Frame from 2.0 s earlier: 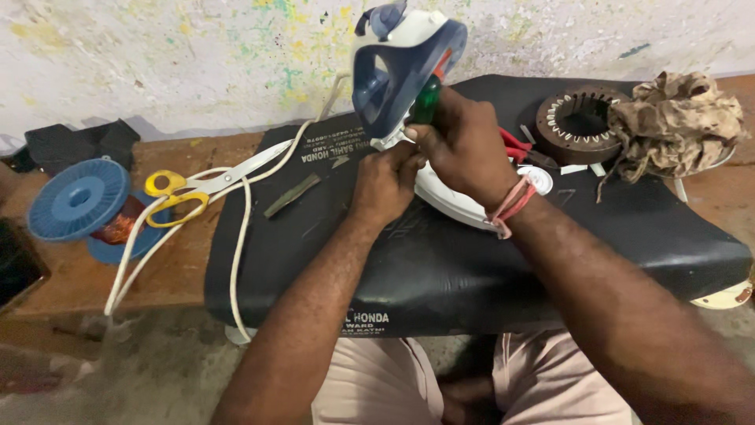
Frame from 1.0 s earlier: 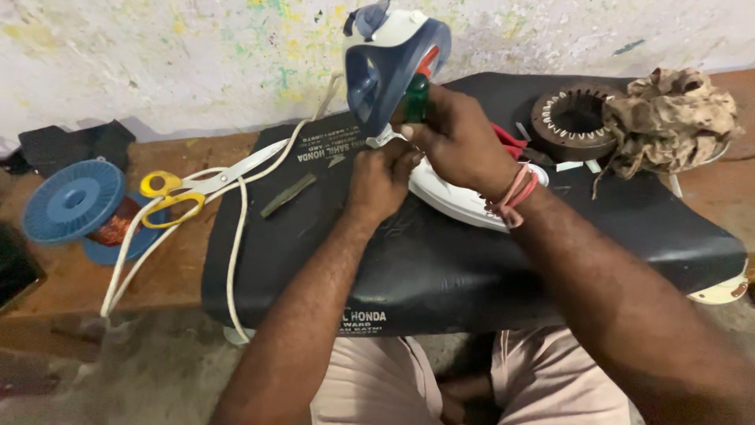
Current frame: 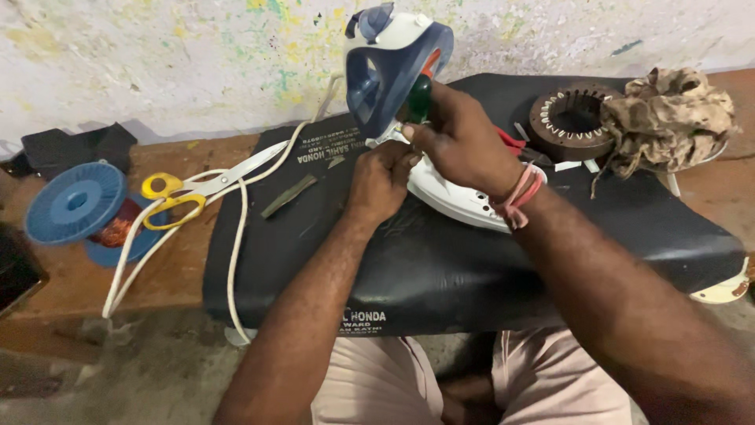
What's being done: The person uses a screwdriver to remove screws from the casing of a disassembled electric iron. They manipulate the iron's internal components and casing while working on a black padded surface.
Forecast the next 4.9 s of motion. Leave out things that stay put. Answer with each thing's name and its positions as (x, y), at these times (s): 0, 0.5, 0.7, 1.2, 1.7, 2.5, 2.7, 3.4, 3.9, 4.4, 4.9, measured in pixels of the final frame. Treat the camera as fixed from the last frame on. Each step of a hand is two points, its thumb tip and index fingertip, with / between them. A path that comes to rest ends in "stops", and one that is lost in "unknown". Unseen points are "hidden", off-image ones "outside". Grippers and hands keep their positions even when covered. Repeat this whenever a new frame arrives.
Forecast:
right hand: (409, 132)/(406, 106) (400, 136)/(401, 103) (400, 131)/(407, 116) (399, 129)/(405, 113) (402, 134)/(402, 105) (401, 134)/(424, 121) (400, 129)/(401, 100) (398, 137)/(398, 118) (404, 134)/(399, 115) (405, 136)/(403, 111) (400, 139)/(408, 112)

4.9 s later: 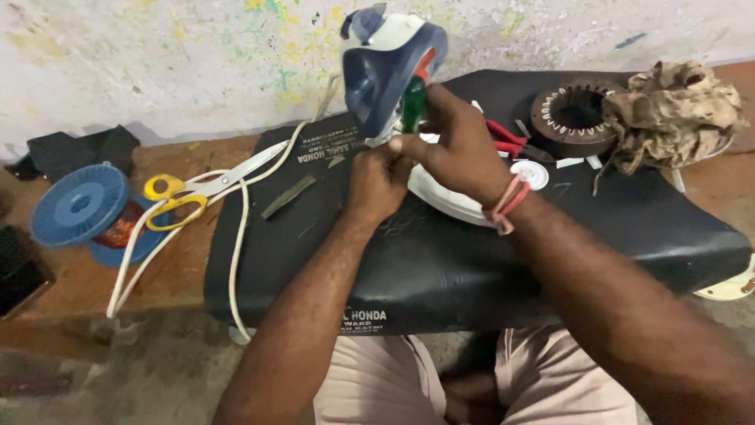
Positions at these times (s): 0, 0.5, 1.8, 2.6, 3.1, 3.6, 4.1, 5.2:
green-handled screwdriver: (412, 110) (407, 111) (406, 107) (404, 107) (409, 108) (412, 107) (408, 109) (586, 170)
blue and white iron top casing: (392, 68) (387, 71) (386, 68) (385, 67) (387, 68) (389, 66) (387, 70) (385, 86)
right hand: (395, 140)/(403, 112) (393, 137)/(410, 115) (396, 137)/(418, 123) (393, 136)/(407, 119) (401, 134)/(398, 119) (405, 136)/(398, 107) (397, 137)/(400, 119) (553, 180)/(573, 162)

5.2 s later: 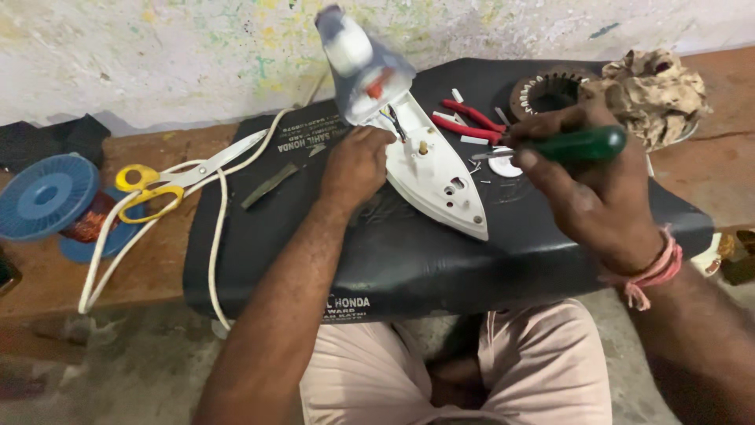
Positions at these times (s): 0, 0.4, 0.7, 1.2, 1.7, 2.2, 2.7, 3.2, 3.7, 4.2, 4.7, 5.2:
green-handled screwdriver: (557, 148) (556, 171) (533, 165) (533, 150) (531, 153) (507, 149) (494, 127) (489, 128) (475, 136) (467, 135) (481, 126) (464, 130)
blue and white iron top casing: (363, 68) (385, 97) (388, 98) (386, 100) (383, 100) (383, 94) (373, 84) (359, 92) (349, 111) (348, 115) stops
white iron base: (431, 169) (439, 169) (440, 170) (442, 167) (441, 168) (439, 167) (432, 157) (428, 149) (425, 151) stops
left hand: (381, 146)/(390, 140) (400, 163)/(395, 160) (412, 170)/(405, 154) (427, 173)/(413, 145) (429, 172)/(414, 144) (432, 165)/(407, 135) (422, 151)/(401, 124) (420, 145)/(397, 123) (422, 144)/(396, 129) stops
right hand: (525, 158)/(544, 140) (528, 192)/(543, 156) (513, 193)/(523, 138) (521, 169)/(573, 74) (514, 179)/(550, 83) (486, 167)/(498, 101) (486, 75)/(477, 108) (509, 42)/(502, 89) (463, 90)/(455, 118) (478, 55)/(472, 96) (477, 57)/(463, 70) (464, 61)/(472, 85)

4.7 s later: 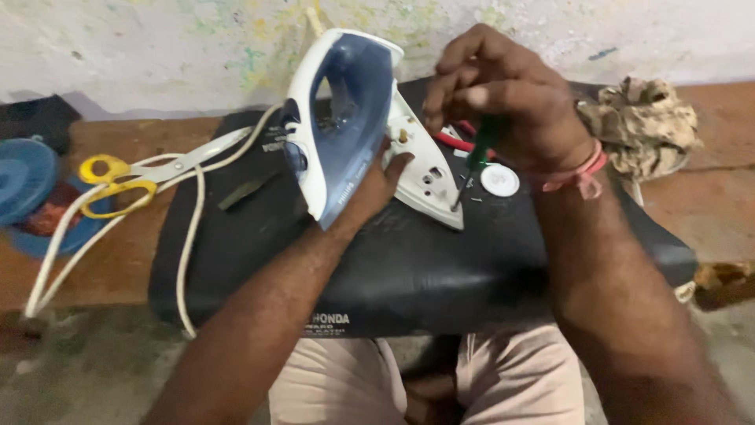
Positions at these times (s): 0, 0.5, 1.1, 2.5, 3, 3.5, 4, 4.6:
green-handled screwdriver: (481, 148) (463, 150) (465, 159) (465, 161) (466, 170) (536, 110) (436, 201) (338, 244)
blue and white iron top casing: (342, 120) (340, 120) (342, 123) (343, 127) (342, 125) (336, 120) (337, 122) (321, 113)
white iron base: (418, 161) (416, 159) (418, 160) (418, 162) (420, 160) (417, 159) (414, 153) (389, 176)
left hand: (414, 155)/(391, 142) (412, 155)/(389, 141) (412, 155)/(389, 139) (410, 157)/(389, 141) (411, 157)/(390, 141) (416, 156)/(390, 136) (415, 161)/(388, 142) (389, 178)/(380, 144)
right hand: (483, 76)/(466, 87) (469, 79)/(474, 103) (464, 73)/(486, 95) (476, 75)/(479, 108) (480, 72)/(491, 106) (502, 91)/(508, 100) (429, 214)/(443, 196) (343, 263)/(343, 225)

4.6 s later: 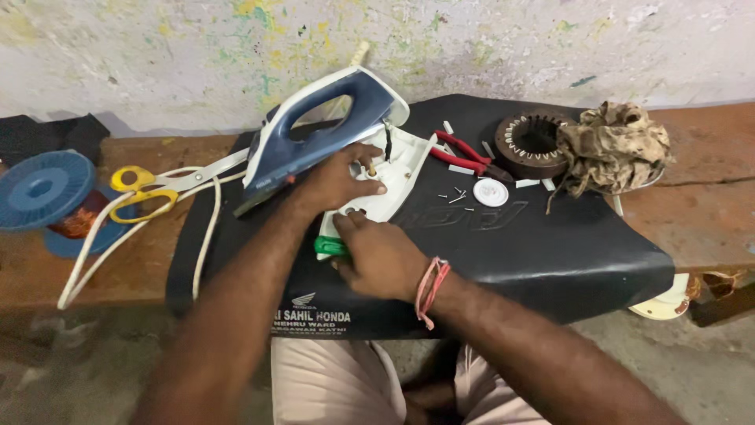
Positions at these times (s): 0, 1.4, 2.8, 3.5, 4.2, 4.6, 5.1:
green-handled screwdriver: (336, 247) (435, 109) (428, 107) (428, 116) (426, 118) (418, 140) (420, 134)
white iron base: (383, 189) (376, 189) (360, 161) (363, 180) (362, 184) (357, 183) (355, 185)
left hand: (383, 191)/(376, 162) (379, 191)/(375, 166) (412, 180)/(405, 148) (427, 152)/(421, 153) (427, 153)/(420, 154) (423, 159)/(419, 152) (421, 158)/(419, 155)
right hand: (340, 265)/(341, 230) (433, 112)/(451, 59) (424, 119)/(431, 64) (431, 40)/(440, 87) (424, 43)/(429, 77) (405, 39)/(409, 82) (413, 25)/(419, 56)

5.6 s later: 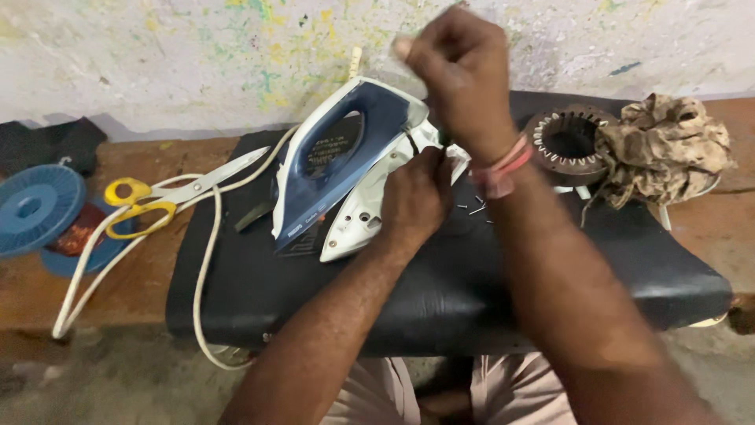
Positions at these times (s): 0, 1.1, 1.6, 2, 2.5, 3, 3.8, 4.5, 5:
green-handled screwdriver: (445, 139) (443, 135) (438, 133) (435, 143) (441, 142) (448, 140) hidden hidden (465, 122)
left hand: (450, 165)/(441, 163) (447, 161)/(440, 163) (445, 164)/(435, 166) (441, 161)/(436, 162) (452, 173)/(443, 163) (451, 165)/(441, 166) (446, 169)/(439, 161) (448, 174)/(442, 166) (459, 113)/(416, 40)
right hand: (403, 50)/(419, 65) (421, 49)/(440, 79) (430, 58)/(425, 77) (405, 52)/(412, 70) (424, 26)/(442, 47) (417, 42)/(432, 63) (424, 31)/(438, 57) (434, 33)/(441, 62) (461, 63)/(425, 37)

